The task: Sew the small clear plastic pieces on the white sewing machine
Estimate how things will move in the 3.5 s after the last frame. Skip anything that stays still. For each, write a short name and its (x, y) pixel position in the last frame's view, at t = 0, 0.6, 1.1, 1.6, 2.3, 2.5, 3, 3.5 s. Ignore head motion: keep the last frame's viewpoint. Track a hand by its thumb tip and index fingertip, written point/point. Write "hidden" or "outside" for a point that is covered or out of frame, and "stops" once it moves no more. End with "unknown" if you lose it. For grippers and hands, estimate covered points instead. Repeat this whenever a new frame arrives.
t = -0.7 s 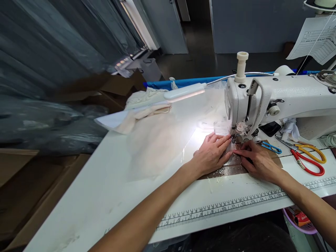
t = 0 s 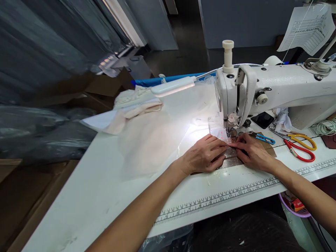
sheer clear plastic piece: (220, 143) (221, 142) (220, 140) (218, 137) (217, 132) (217, 130) (216, 129) (215, 127)
left hand: (224, 154)/(228, 152) (224, 157)/(229, 153) (224, 158)/(228, 153) (225, 155)/(228, 148) (226, 153)/(226, 142) (227, 152)/(224, 141) (227, 152)/(223, 139) (226, 147)/(223, 132)
right hand: (237, 149)/(227, 145) (236, 149)/(226, 145) (237, 149)/(226, 145) (235, 148)/(225, 142) (235, 146)/(227, 140) (235, 144)/(229, 140) (240, 133)/(238, 136) (242, 136)/(239, 133)

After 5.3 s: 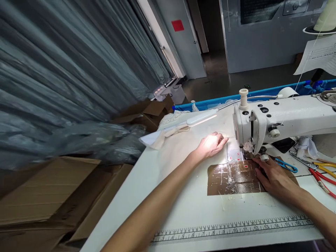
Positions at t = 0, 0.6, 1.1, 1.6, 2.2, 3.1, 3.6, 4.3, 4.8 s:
sheer clear plastic piece: hidden (176, 164) (182, 167) (218, 176) (217, 174) (231, 182) (234, 170) (238, 171) (240, 173)
left hand: (225, 137)/(222, 144) (179, 153)/(183, 148) (182, 162)/(183, 164) (214, 180)/(220, 180) (207, 169)/(209, 171) (226, 159)/(228, 154) (228, 148)/(235, 144) (242, 167)/(239, 158) (242, 172)/(245, 173)

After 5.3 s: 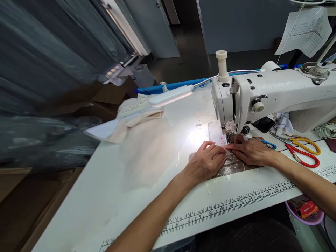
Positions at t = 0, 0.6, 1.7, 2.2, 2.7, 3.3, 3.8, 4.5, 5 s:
sheer clear plastic piece: (222, 155) (221, 156) (221, 157) (220, 153) (220, 152) (220, 147) stops
left hand: (225, 154)/(225, 159) (225, 156)/(226, 158) (226, 160)/(223, 160) (223, 151)/(225, 148) (226, 155)/(227, 146) (224, 149)/(228, 140) stops
right hand: (233, 150)/(226, 149) (239, 148)/(228, 145) (237, 159)/(227, 158) (236, 160)/(227, 159) (237, 159)/(228, 158) (237, 157)/(228, 155) stops

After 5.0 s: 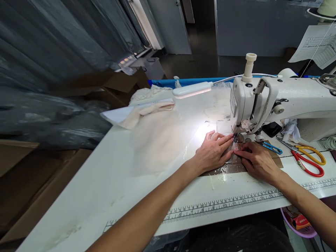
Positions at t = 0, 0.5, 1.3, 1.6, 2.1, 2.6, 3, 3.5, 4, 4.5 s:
sheer clear plastic piece: (227, 145) (227, 144) (228, 148) (228, 148) (228, 146) (227, 143) (226, 140) (226, 136) (225, 133) (225, 130)
left hand: (232, 150)/(236, 140) (232, 150)/(234, 140) (233, 157)/(233, 158) (233, 160)/(234, 159) (231, 160)/(234, 160) (231, 159)/(235, 156) (231, 159)/(236, 151) (233, 159)/(234, 147) (234, 156)/(233, 143) (233, 151)/(231, 135)
right hand: (243, 156)/(233, 152) (243, 156)/(233, 152) (243, 156)/(233, 151) (242, 155)/(233, 151) (243, 156)/(233, 151) (243, 154)/(233, 148) (242, 153)/(235, 147) (242, 152)/(234, 146) (248, 137)/(248, 146) (250, 144)/(246, 147)

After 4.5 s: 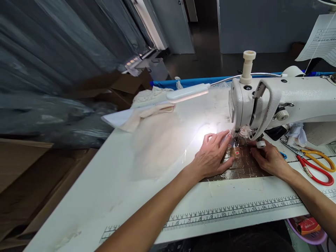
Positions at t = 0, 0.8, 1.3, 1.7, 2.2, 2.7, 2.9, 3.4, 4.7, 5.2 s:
sheer clear plastic piece: hidden hidden hidden (164, 153) (194, 166) (215, 168) (215, 172) (224, 169) (227, 167) (230, 164)
left hand: (234, 156)/(232, 139) (226, 134)/(227, 138) (199, 129)/(204, 125) (164, 144)/(165, 139) (191, 162)/(193, 165) (208, 165)/(210, 155) (203, 159)/(201, 150) (165, 135)/(163, 134) (176, 144)/(180, 134) (230, 161)/(233, 156)
right hand: (252, 148)/(247, 151) (252, 149)/(247, 152) (252, 153)/(244, 151) (251, 155)/(243, 152) (250, 156)/(243, 151) unknown

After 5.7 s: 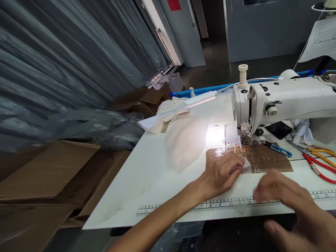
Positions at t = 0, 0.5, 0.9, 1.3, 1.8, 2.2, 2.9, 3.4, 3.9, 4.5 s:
sheer clear plastic piece: (238, 167) (234, 181) (231, 159) (238, 161) (239, 161) (240, 164) (239, 161) (228, 152) (233, 158) (234, 154)
left hand: (239, 167)/(243, 169) (221, 160)/(222, 164) (211, 143)/(212, 135) (239, 155)/(240, 151) (239, 152)/(238, 149) (236, 152)/(237, 153) (235, 153)/(231, 156) (235, 135)/(229, 136) (235, 163)/(235, 165) (234, 155)/(236, 158)
right hand: (264, 226)/(249, 202) (244, 186)/(236, 181) (253, 150)/(248, 147) (255, 148)/(249, 147) (253, 150)/(247, 149) (252, 150)/(246, 149) (248, 159)/(250, 164) (244, 151)/(244, 149) (245, 153)/(239, 149) (250, 151)/(240, 148)

